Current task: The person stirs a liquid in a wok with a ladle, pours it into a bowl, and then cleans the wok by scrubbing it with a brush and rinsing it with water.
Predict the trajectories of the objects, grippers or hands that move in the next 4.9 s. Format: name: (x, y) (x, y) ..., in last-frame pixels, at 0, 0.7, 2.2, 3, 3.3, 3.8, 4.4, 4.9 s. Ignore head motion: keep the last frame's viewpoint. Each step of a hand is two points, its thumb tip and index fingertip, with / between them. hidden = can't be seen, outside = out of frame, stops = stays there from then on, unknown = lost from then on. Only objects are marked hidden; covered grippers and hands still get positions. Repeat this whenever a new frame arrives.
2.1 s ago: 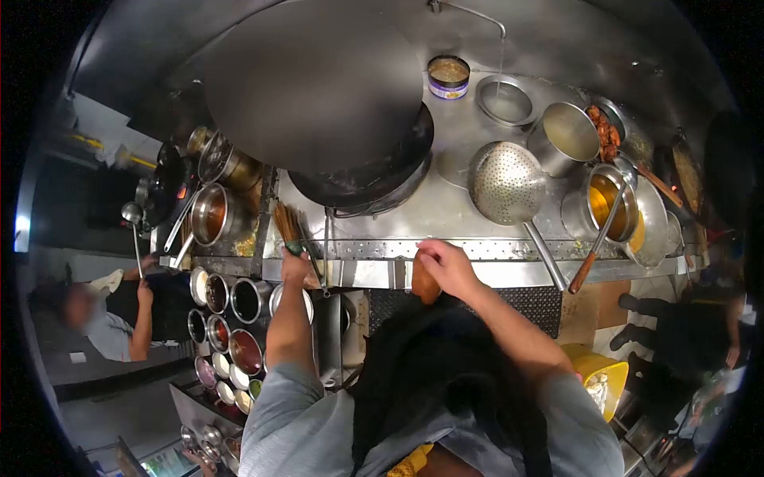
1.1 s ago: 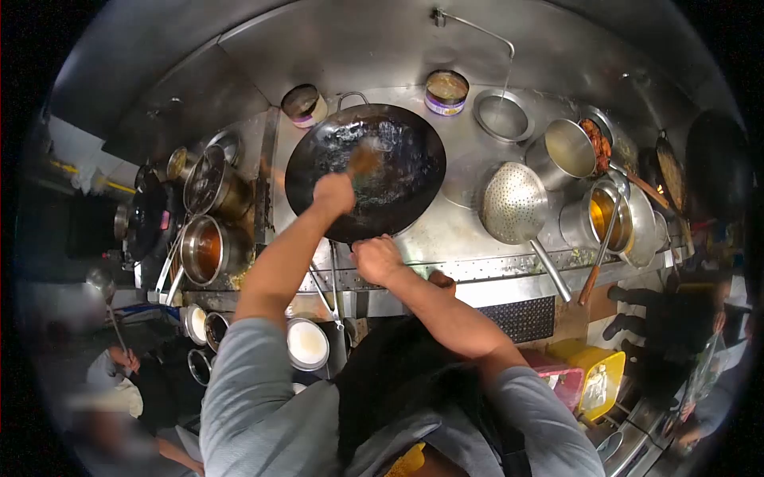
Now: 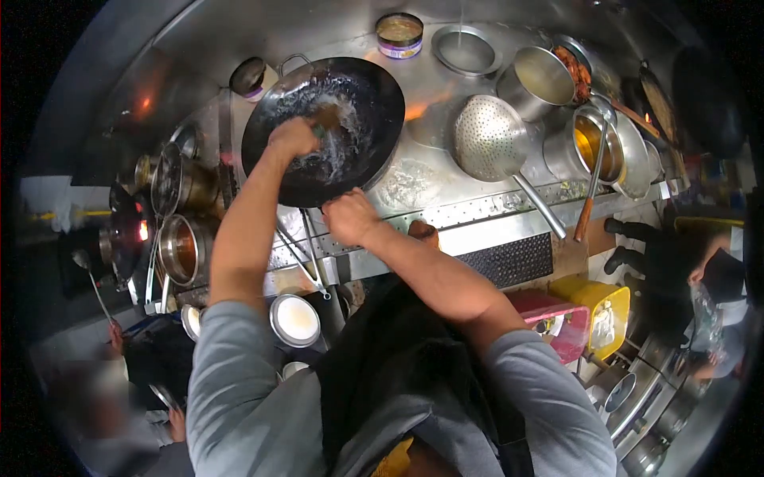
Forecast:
bamboo wok brush with green handle: (322, 123) (300, 160) (292, 167) (299, 163) (291, 140) (310, 165) (273, 164) (271, 127)
left hand: (317, 150)/(316, 128) (292, 172)/(297, 149) (282, 164)/(289, 146) (289, 174)/(285, 156) (269, 159)/(268, 142) (296, 190)/(291, 182) (266, 185)/(264, 180) (253, 155)/(254, 149)

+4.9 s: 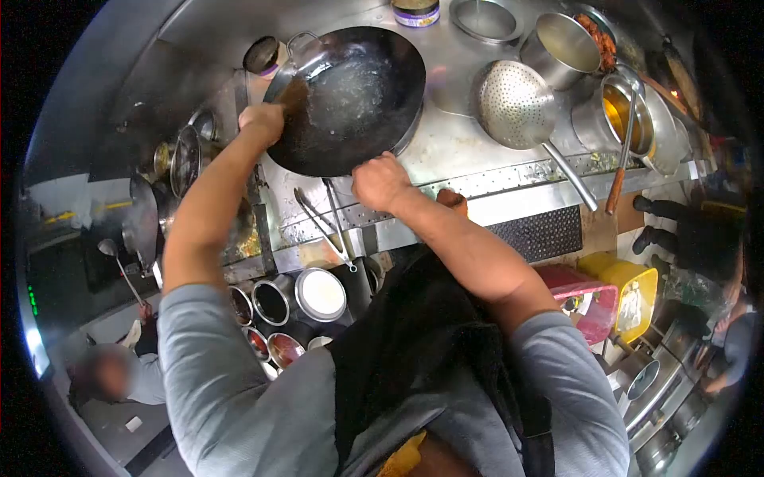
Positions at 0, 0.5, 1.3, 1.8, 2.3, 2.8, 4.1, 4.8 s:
black wok: (345, 101) (342, 100) (338, 101) (346, 117) (349, 134) (357, 105) (338, 102) (338, 102)
bamboo wok brush with green handle: (288, 99) (296, 88) (285, 140) (230, 168) (258, 285) (293, 212) (296, 222) (296, 222)
long metal ladle with wooden handle: (627, 142) (627, 142) (627, 142) (627, 142) (627, 142) (627, 142) (628, 131) (512, 41)
left hand: (271, 128)/(271, 122) (284, 117)/(284, 116) (281, 159)/(288, 148) (262, 211)/(232, 191) (292, 308)/(261, 300) (310, 224)/(293, 220) (346, 258)/(343, 245) (375, 297)/(370, 287)
right hand: (362, 184)/(366, 187) (363, 181)/(370, 183) (356, 183)/(368, 182) (368, 203)/(376, 198) (368, 239)/(386, 233) (376, 211)/(393, 214) (602, 171)/(607, 173) (519, 62)/(521, 65)

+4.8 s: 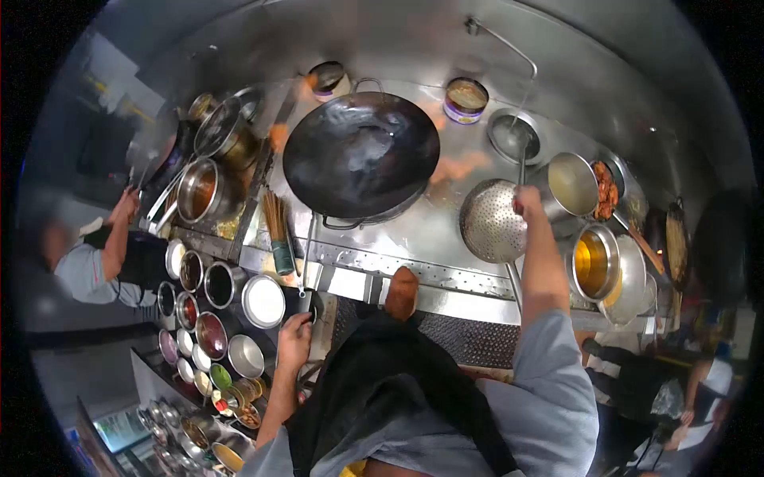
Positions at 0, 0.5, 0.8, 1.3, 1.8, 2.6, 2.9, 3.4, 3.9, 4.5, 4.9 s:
bamboo wok brush with green handle: (277, 231) (277, 231) (277, 231) (277, 231) (277, 231) (273, 227) (274, 224) (254, 217) (350, 166) (361, 178) (364, 176)
long metal ladle with wooden handle: (523, 167) (516, 178) (445, 210) (506, 176) (519, 160) (453, 220) (408, 240) (589, 286) stops
left hand: (308, 324)/(308, 314) (342, 237)/(338, 222) (348, 232)/(345, 229) (315, 273)/(315, 263) (303, 334)/(303, 326) (286, 258)/(272, 238) (293, 260)/(269, 235) (263, 244)/(251, 234) (331, 177)/(337, 161) (340, 191)/(350, 176) (343, 186)/(349, 176)
right hand: (520, 187)/(521, 190) (546, 214)/(524, 206) (497, 285)/(468, 266) (507, 253)/(514, 227) (521, 175)/(519, 179) (490, 289)/(462, 266) (418, 322)/(427, 293) (556, 314)/(563, 312) (440, 244)/(455, 224) (329, 227)/(331, 227) (335, 229)/(336, 230)

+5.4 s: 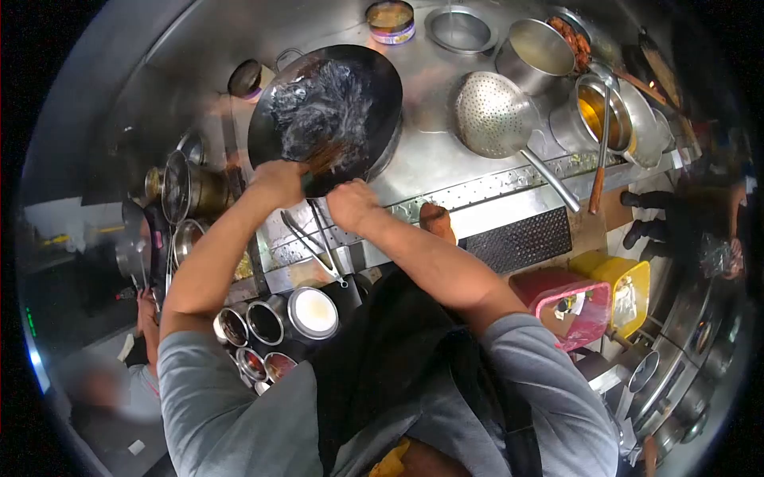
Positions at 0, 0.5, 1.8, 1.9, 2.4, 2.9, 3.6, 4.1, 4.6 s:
bamboo wok brush with green handle: (315, 165) (302, 130) (325, 133) (334, 148) (295, 111) (247, 101) (291, 117) (332, 119) (293, 138)
left hand: (298, 187)/(302, 162) (287, 153)/(291, 133) (312, 153)/(316, 135) (314, 162)/(321, 141) (305, 142)/(300, 136) (255, 133)/(241, 116) (285, 151)/(286, 141) (329, 152)/(323, 127) (288, 169)/(288, 161)

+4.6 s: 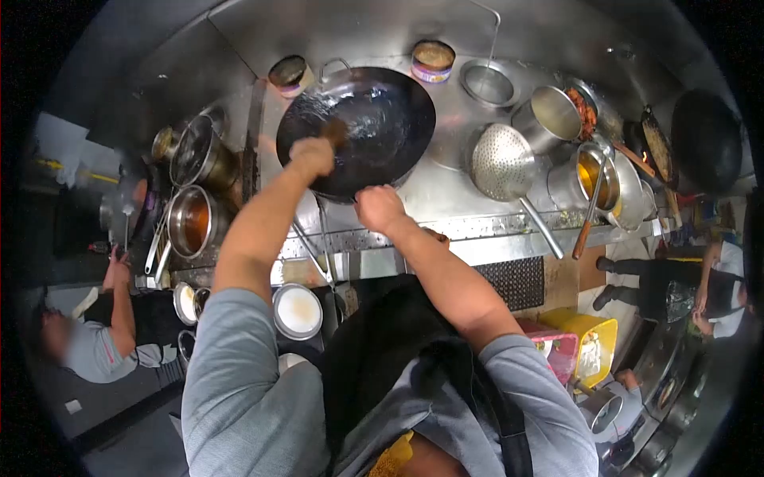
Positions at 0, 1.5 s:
left hand: (320, 162)/(319, 155) (334, 152)/(337, 137)

